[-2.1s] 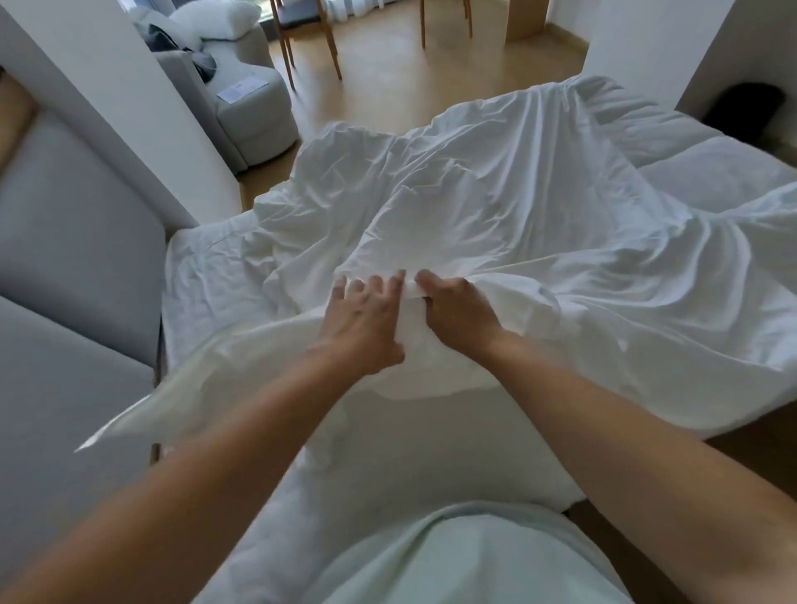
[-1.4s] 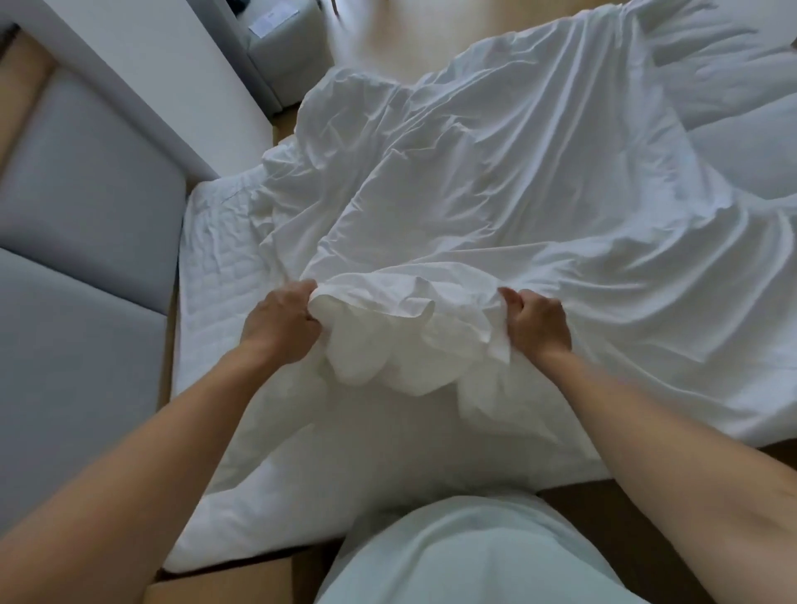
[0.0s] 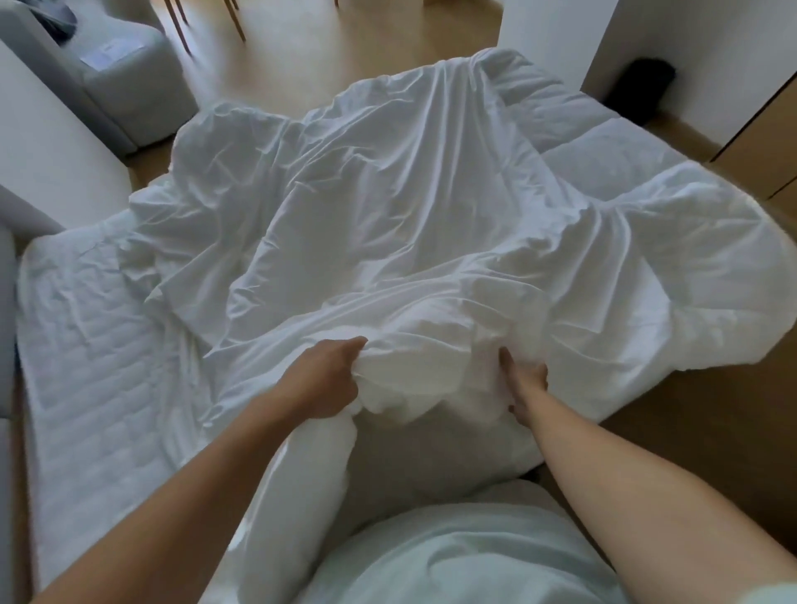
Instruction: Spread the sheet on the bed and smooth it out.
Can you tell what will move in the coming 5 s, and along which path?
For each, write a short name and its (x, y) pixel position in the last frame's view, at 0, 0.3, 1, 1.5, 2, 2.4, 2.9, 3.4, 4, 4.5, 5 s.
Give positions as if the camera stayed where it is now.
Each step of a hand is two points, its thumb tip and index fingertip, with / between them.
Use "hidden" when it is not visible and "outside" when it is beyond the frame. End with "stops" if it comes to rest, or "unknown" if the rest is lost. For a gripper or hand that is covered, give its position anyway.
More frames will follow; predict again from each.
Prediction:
white bed sheet: (398, 262) (422, 249) (452, 254) (512, 247) (577, 238) (617, 225) (588, 227) (568, 252) (563, 270) (570, 271) (564, 290)
left hand: (340, 374)/(364, 334) (333, 396)/(356, 369) (483, 402)/(477, 369) (633, 345)/(611, 327) (656, 330)/(624, 307) (781, 333)/(726, 311) (707, 331)/(697, 322) (665, 318)/(648, 345) (614, 356)/(620, 359) (580, 338)/(578, 355) (607, 360)/(607, 369)
right hand: (497, 343)/(520, 364) (545, 319)/(541, 336) (598, 351)/(594, 357) (647, 304)/(649, 304) (731, 277)/(707, 290) (741, 293)/(717, 307) (741, 295)/(716, 301) (657, 293)/(622, 301) (590, 302)/(588, 289) (609, 287)/(608, 270) (617, 328)/(583, 317)

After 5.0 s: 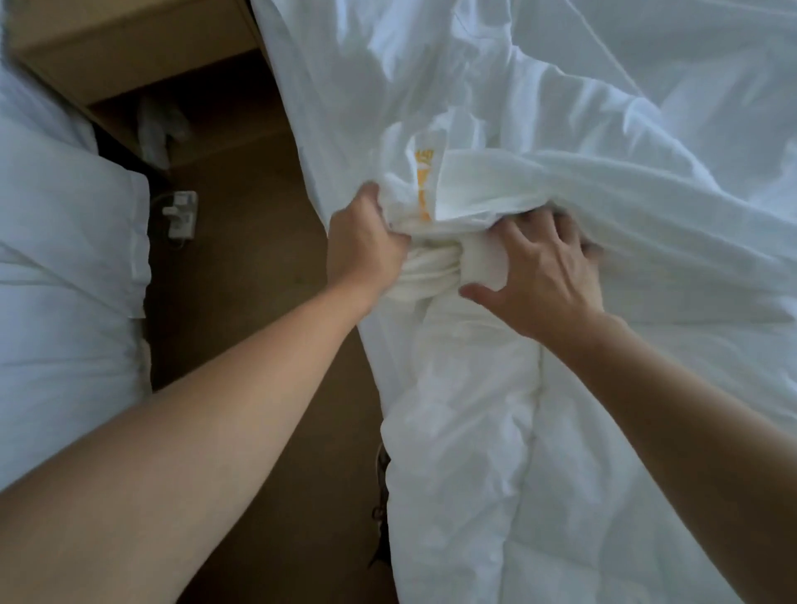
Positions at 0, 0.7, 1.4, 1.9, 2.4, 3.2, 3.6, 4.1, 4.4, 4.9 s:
white bed sheet: (548, 125) (509, 146) (511, 177) (523, 202) (563, 318) (542, 435) (621, 571) outside outside (790, 511)
white quilted duvet: (560, 461) (579, 472) (637, 523) (628, 581) outside outside outside outside outside outside
left hand: (405, 219)/(389, 209) (389, 331)/(376, 316) (387, 404)/(376, 391) (408, 434)/(403, 408) (400, 570)/(395, 541) outside outside outside outside outside
right hand: (468, 292)/(498, 234) (465, 234)/(493, 213) (507, 126)/(575, 109) (484, 268)/(499, 272) (456, 384)/(526, 396) (444, 580)/(530, 552) outside outside outside outside

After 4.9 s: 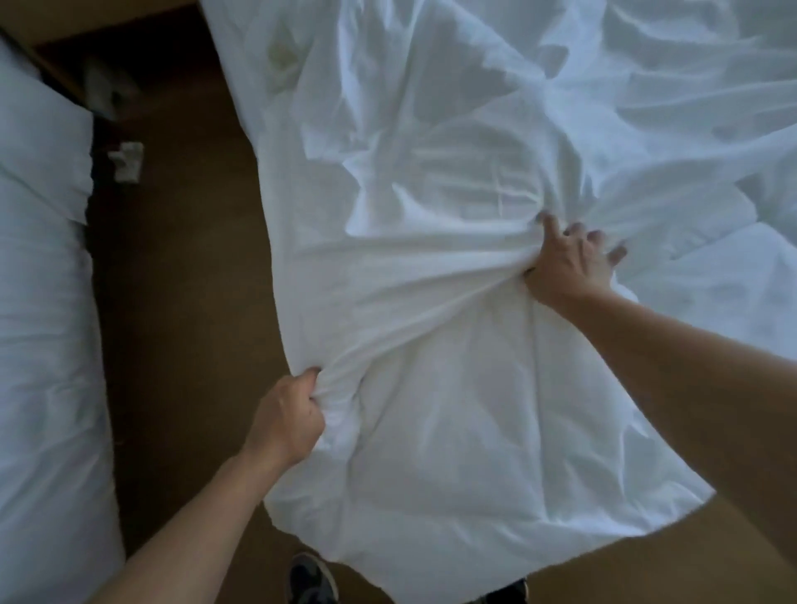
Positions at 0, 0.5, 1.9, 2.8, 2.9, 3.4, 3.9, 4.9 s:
white bed sheet: (486, 149) (593, 133) (378, 152) (391, 127) (399, 126) (410, 135) (420, 118) (363, 6)
left hand: (310, 390)/(330, 376) (330, 410)/(339, 389) (266, 295)/(266, 307) (310, 209)/(305, 219) (323, 216)/(322, 226) (270, 260)/(280, 287) (330, 242)/(339, 232) outside
right hand: (534, 267)/(552, 222) (586, 376)/(604, 356) (327, 417)/(340, 421) (384, 277)/(389, 292) (384, 273)/(387, 285) (363, 247)/(373, 266) (321, 125)/(378, 75) (402, 21)/(406, 44)

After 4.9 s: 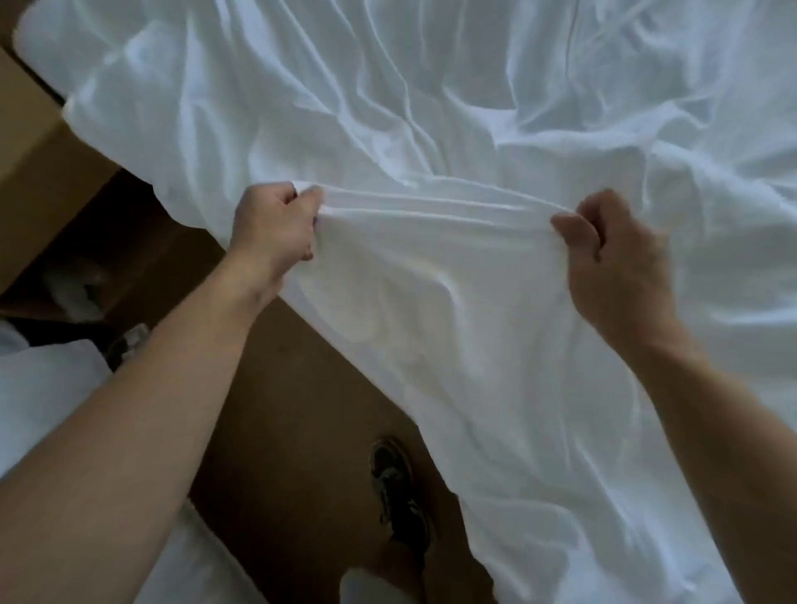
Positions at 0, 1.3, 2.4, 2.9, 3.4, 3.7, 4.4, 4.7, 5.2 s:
white bed sheet: (486, 199) (360, 90) outside outside outside outside outside outside outside
left hand: (317, 187)/(317, 222) (236, 133)/(254, 109) outside outside outside outside outside outside outside
right hand: (570, 209)/(580, 230) (301, 139)/(328, 157) (304, 152)/(341, 179) outside outside outside outside outside outside

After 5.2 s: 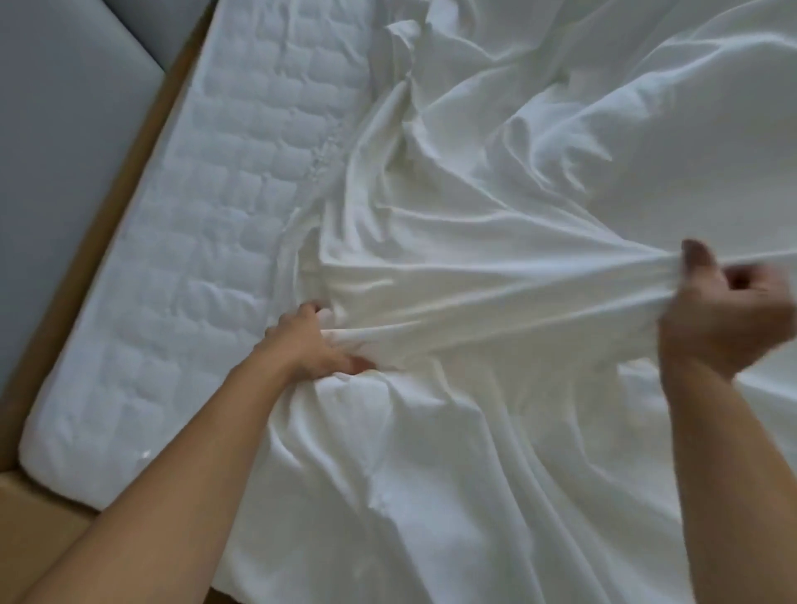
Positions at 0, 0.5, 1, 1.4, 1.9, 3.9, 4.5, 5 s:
white bed sheet: (536, 286) (516, 321) (489, 326) (468, 345) (481, 310) (675, 162) (629, 135) (666, 107)
left hand: (379, 367)/(321, 308) (340, 340)/(344, 332) (339, 401)/(299, 339) (271, 415)/(285, 354) (390, 301)/(371, 231) (541, 195)/(529, 155) (532, 94)/(531, 52) (437, 78)/(434, 77)
right hand: (685, 247)/(698, 291) (337, 319)/(351, 278) (581, 386)/(619, 394) (320, 327)/(330, 287) (500, 280)/(575, 235) outside (532, 159)/(566, 100) (620, 154)/(647, 135)

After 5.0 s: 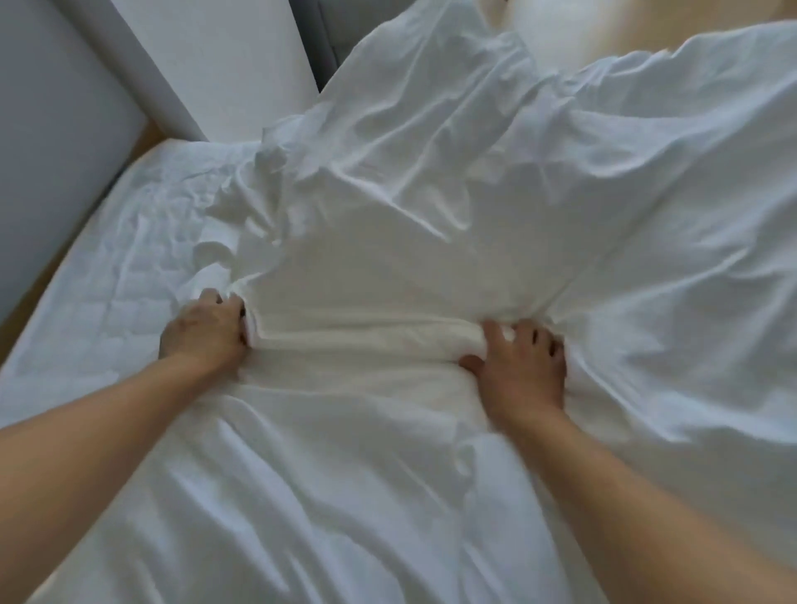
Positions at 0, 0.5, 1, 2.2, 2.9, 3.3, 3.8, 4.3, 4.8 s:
white bed sheet: (486, 299) (476, 315) (440, 320) outside outside outside hidden hidden outside
left hand: (231, 328)/(232, 324) (285, 218)/(283, 225) (283, 360)/(260, 329) outside outside unknown
right hand: (459, 354)/(483, 323) (627, 341)/(641, 355) (412, 388)/(435, 389) outside outside outside unknown

